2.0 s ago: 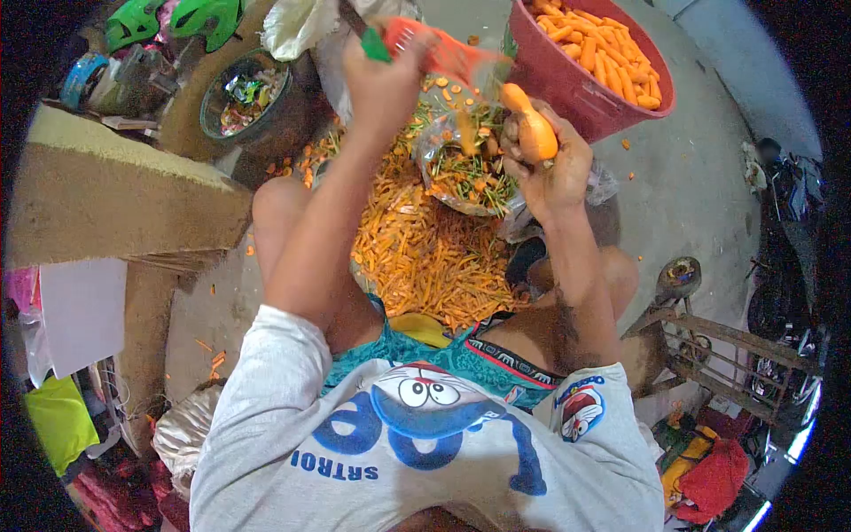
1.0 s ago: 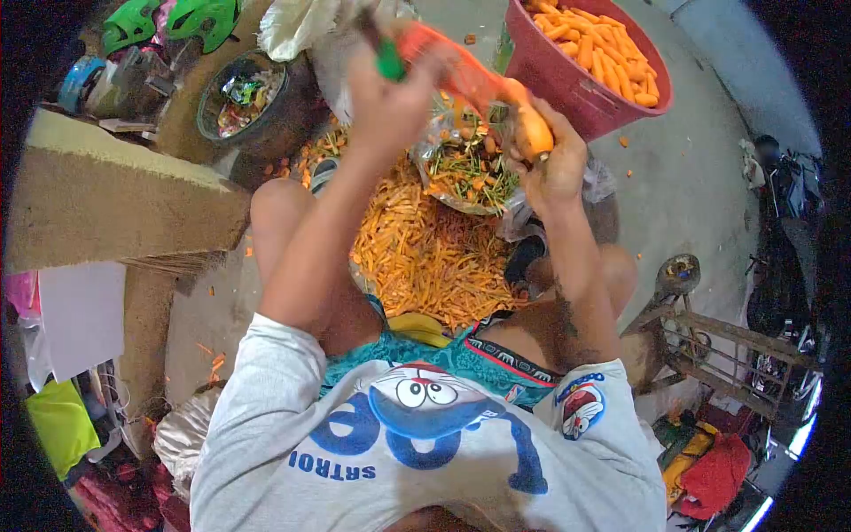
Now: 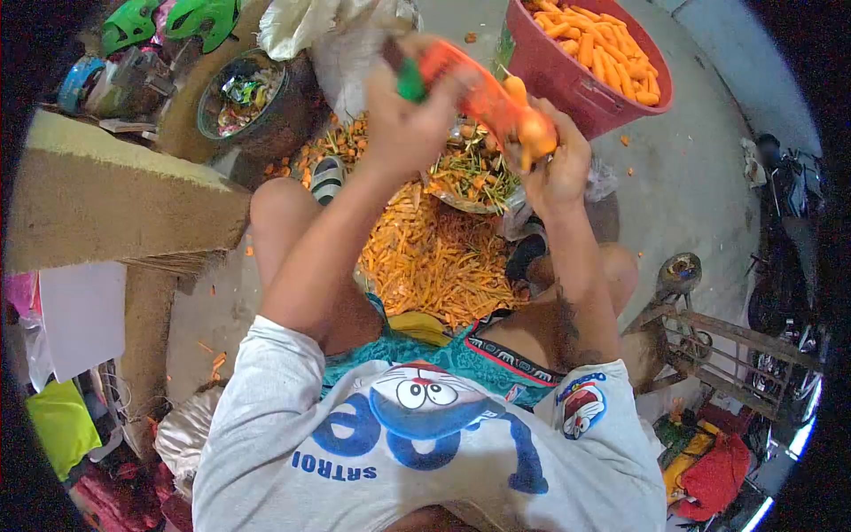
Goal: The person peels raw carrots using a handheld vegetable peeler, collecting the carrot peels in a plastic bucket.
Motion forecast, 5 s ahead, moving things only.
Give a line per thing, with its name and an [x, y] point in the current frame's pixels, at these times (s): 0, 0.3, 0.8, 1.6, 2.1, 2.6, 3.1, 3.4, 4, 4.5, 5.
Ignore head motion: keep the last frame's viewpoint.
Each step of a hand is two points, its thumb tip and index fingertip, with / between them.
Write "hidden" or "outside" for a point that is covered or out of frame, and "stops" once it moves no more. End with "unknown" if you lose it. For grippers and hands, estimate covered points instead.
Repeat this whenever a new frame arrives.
orange vegetable peeler: [479, 90] [457, 66] [462, 75] [456, 163] [440, 164] [425, 166] [397, 94] [373, 79] [375, 84] [369, 89] [431, 52]
green-handled knife: [406, 73] [376, 53] [415, 61] [477, 103] [491, 118] [459, 99] [405, 46] [379, 42] [380, 48] [375, 44] [380, 18]
carrot: [531, 122] [532, 119] [533, 110] [544, 106] [532, 123] [518, 127] hidden hidden hidden hidden hidden
left hand: [470, 67]/[459, 65] [443, 47]/[433, 41] [445, 65]/[433, 48] [462, 122]/[451, 108] [470, 136]/[459, 114] [442, 122]/[432, 115] [392, 59]/[394, 31] [364, 67]/[372, 37] [359, 79]/[373, 49] [353, 72]/[363, 45] [420, 25]/[411, 23]
right hand: [553, 103]/[517, 89] [547, 105]/[514, 95] [549, 100]/[515, 102] [563, 96]/[535, 89] [542, 105]/[524, 114] [535, 111]/[512, 115] [499, 102]/[490, 105] [452, 182]/[469, 162] [459, 193]/[456, 188] [482, 188]/[488, 180] [538, 93]/[514, 83]

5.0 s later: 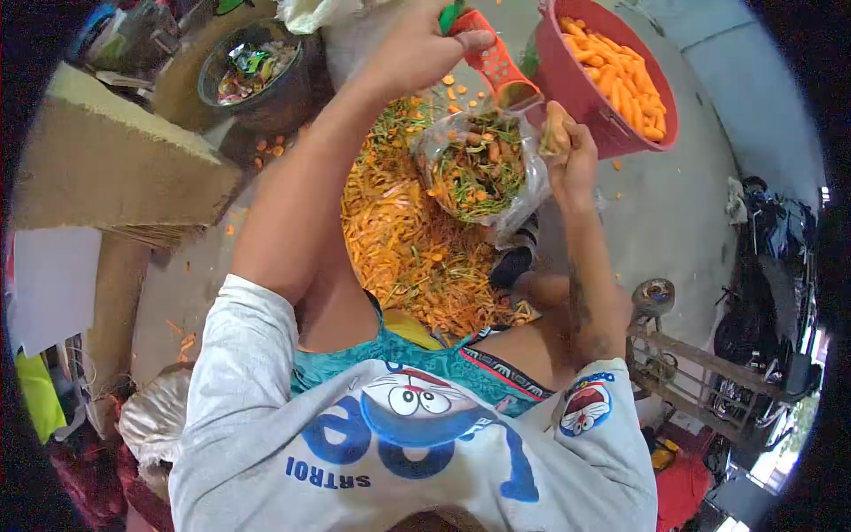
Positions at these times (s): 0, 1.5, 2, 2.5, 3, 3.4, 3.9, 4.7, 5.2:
orange vegetable peeler: [495, 63] [570, 128] [536, 67] [565, 126] [541, 84] [525, 61] [575, 156] [536, 81] [513, 110]
green-handled knife: [452, 13] [534, 65] [525, 63] [516, 60] [479, 40] [498, 60] [525, 90] [471, 34] [500, 75]
carrot: [555, 130] [581, 168] [574, 156] [586, 169] [574, 164] [574, 160] [582, 187] [578, 168] [575, 155]
left hand: [493, 33]/[480, 27] [577, 110]/[564, 96] [528, 37]/[510, 36] [557, 86]/[539, 72] [538, 48]/[523, 50] [516, 29]/[503, 28] [583, 120]/[566, 111] [531, 61]/[516, 51] [507, 80]/[502, 64]
right hand: [570, 120]/[548, 105] [594, 136]/[570, 120] [602, 144]/[579, 121] [608, 157]/[582, 130] [598, 147]/[575, 120] [596, 147]/[571, 123] [597, 147]/[571, 119] [600, 149]/[575, 124] [593, 148]/[567, 130]

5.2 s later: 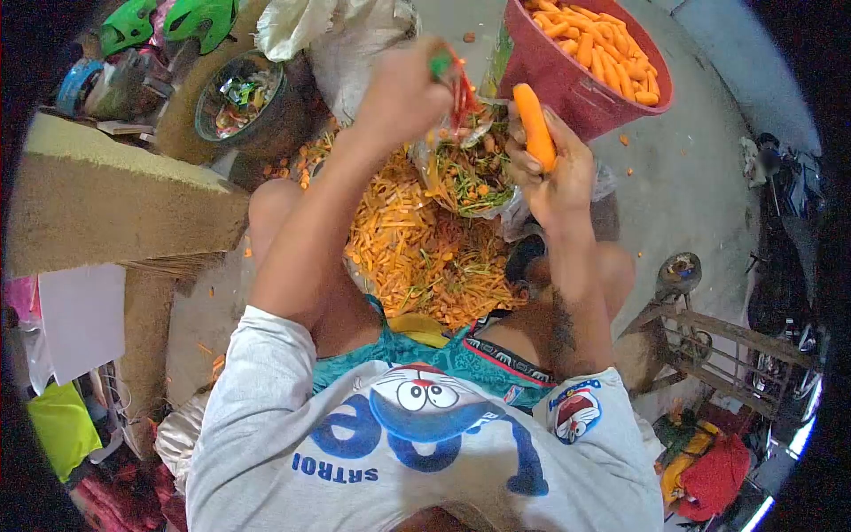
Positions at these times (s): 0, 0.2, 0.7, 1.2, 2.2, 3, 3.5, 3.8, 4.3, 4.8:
orange vegetable peeler: [461, 96] [481, 167] [457, 151] [475, 184] [381, 102] [375, 77] [432, 45] [500, 91] [459, 33] [526, 104]
green-handled knife: [440, 65] [503, 109] [471, 89] [514, 113] [386, 37] [368, 35] [373, 11] [451, 28] [388, 10] [463, 43]
carrot: [535, 128] [529, 128] [556, 114] [535, 114] hidden hidden hidden hidden hidden hidden
carrot with green stem: hidden hidden hidden hidden hidden [461, 148] [507, 84] [529, 129] [538, 117] [548, 137]
left hand: [449, 68]/[440, 53] [473, 123]/[474, 105] [462, 113]/[454, 98] [480, 134]/[482, 111] [380, 59]/[375, 39] [370, 53]/[360, 38] [415, 23]/[405, 25] [493, 56]/[479, 50] [458, 22]/[442, 26] [525, 76]/[508, 63]
right hand: [552, 116]/[521, 104] [541, 116]/[513, 115] [587, 107]/[550, 89] [548, 107]/[530, 120] [470, 152]/[472, 156] [455, 139]/[469, 152] [518, 67]/[498, 59] [535, 83]/[510, 76] [556, 105]/[522, 95] [562, 102]/[532, 91]

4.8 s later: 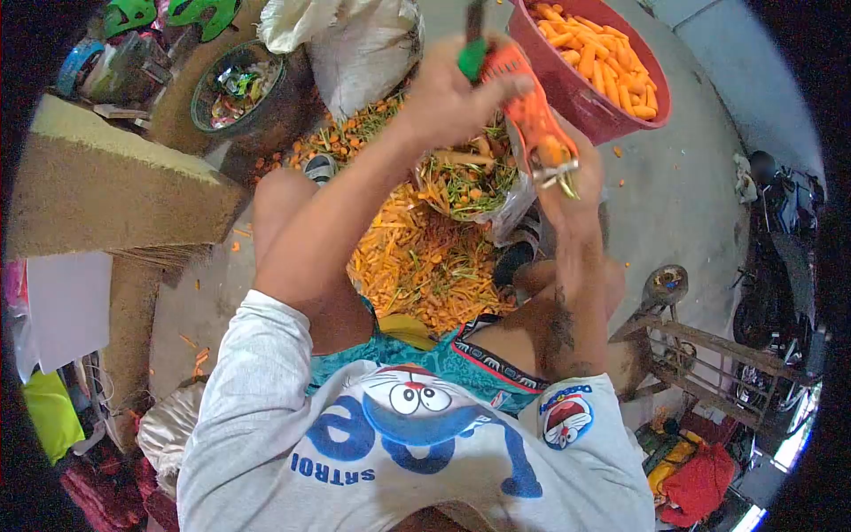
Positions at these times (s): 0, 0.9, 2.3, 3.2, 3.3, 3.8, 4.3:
orange vegetable peeler: [532, 113] [492, 73] [273, 27] [196, 78] [216, 68] [387, 32] [455, 36]
green-handled knife: [473, 48] [426, 33] [202, 35] [194, 109] [202, 93] [319, 21] [383, 15]
carrot with green stem: [549, 146] [540, 128] hidden [392, 110] [381, 108] [444, 72] [527, 126]
left hand: [534, 85]/[516, 71] [491, 54]/[476, 46] [240, 8]/[248, 16] [187, 74]/[179, 61] [203, 77]/[200, 56] outside/[366, 3] [447, 20]/[435, 20]
right hand: [565, 113]/[536, 100] [558, 117]/[523, 103] [434, 59]/[427, 62] [392, 113]/[397, 110] [379, 98]/[382, 96] [453, 55]/[435, 58] [543, 108]/[515, 88]

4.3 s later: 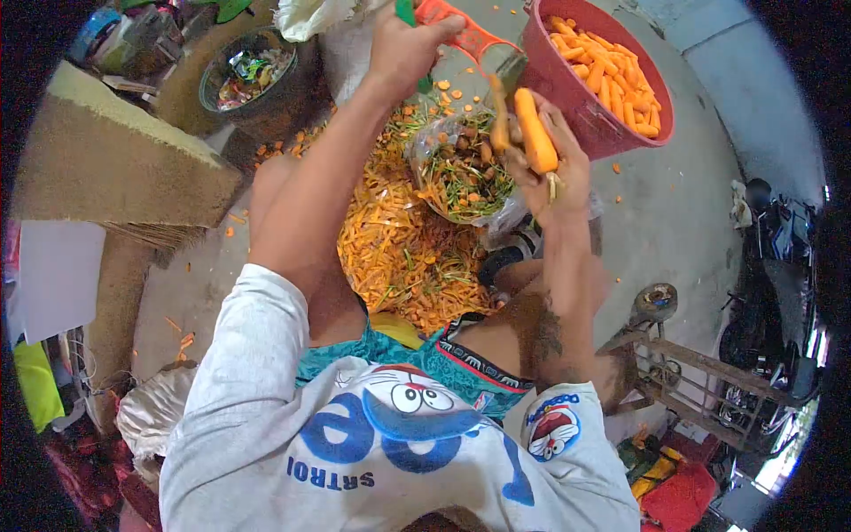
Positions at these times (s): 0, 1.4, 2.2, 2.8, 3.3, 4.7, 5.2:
orange vegetable peeler: [472, 39] [469, 137] [425, 133] [378, 97] [388, 96] [482, 74] [472, 49]
green-handled knife: [404, 11] [479, 88] [453, 66] [394, 37] [400, 33] [432, 19] [414, 16]
carrot with green stem: [535, 132] [573, 138] hidden hidden hidden hidden hidden
small carrot: hidden hidden hidden hidden [462, 147] [574, 137] [537, 139]
left hand: [467, 22]/[454, 21] [463, 110]/[464, 90] [436, 95]/[426, 82] [379, 57]/[378, 45] [387, 58]/[383, 45] [485, 58]/[478, 57] [478, 35]/[467, 33]
right hand: [552, 115]/[526, 94] [590, 143]/[581, 127] [612, 68]/[597, 60] [449, 146]/[459, 143] [467, 152]/[460, 153] [591, 134]/[576, 118] [561, 134]/[540, 113]

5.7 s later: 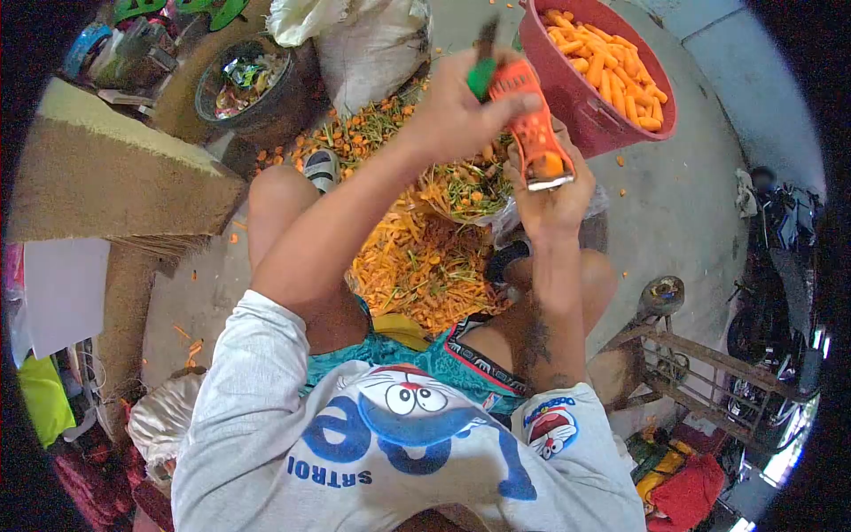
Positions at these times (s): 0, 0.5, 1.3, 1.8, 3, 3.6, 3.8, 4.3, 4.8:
orange vegetable peeler: [532, 126] [482, 61] [513, 103] [379, 51] [325, 54] [511, 91] [533, 125] [527, 109] [504, 82]
green-handled knife: [483, 66] [412, 26] [456, 46] hidden [272, 43] [452, 30] [489, 58] [478, 47] [443, 36]
small carrot: [547, 161] [542, 146] hidden hidden [401, 126] [545, 136] [551, 156] [551, 160] [543, 142]
left hand: [534, 99]/[528, 83] [475, 45]/[463, 42] [512, 78]/[502, 77] [359, 6]/[349, 15] [318, 29]/[307, 33] [507, 61]/[495, 60] [539, 101]/[528, 94] [528, 91]/[516, 76] [504, 65]/[487, 57]
right hand: [564, 130]/[545, 113] [560, 133]/[540, 121] [560, 125]/[535, 115] [479, 103]/[470, 103] [413, 128]/[405, 120] [558, 119]/[537, 110] [569, 124]/[547, 112] [569, 129]/[554, 113] [562, 133]/[540, 116]

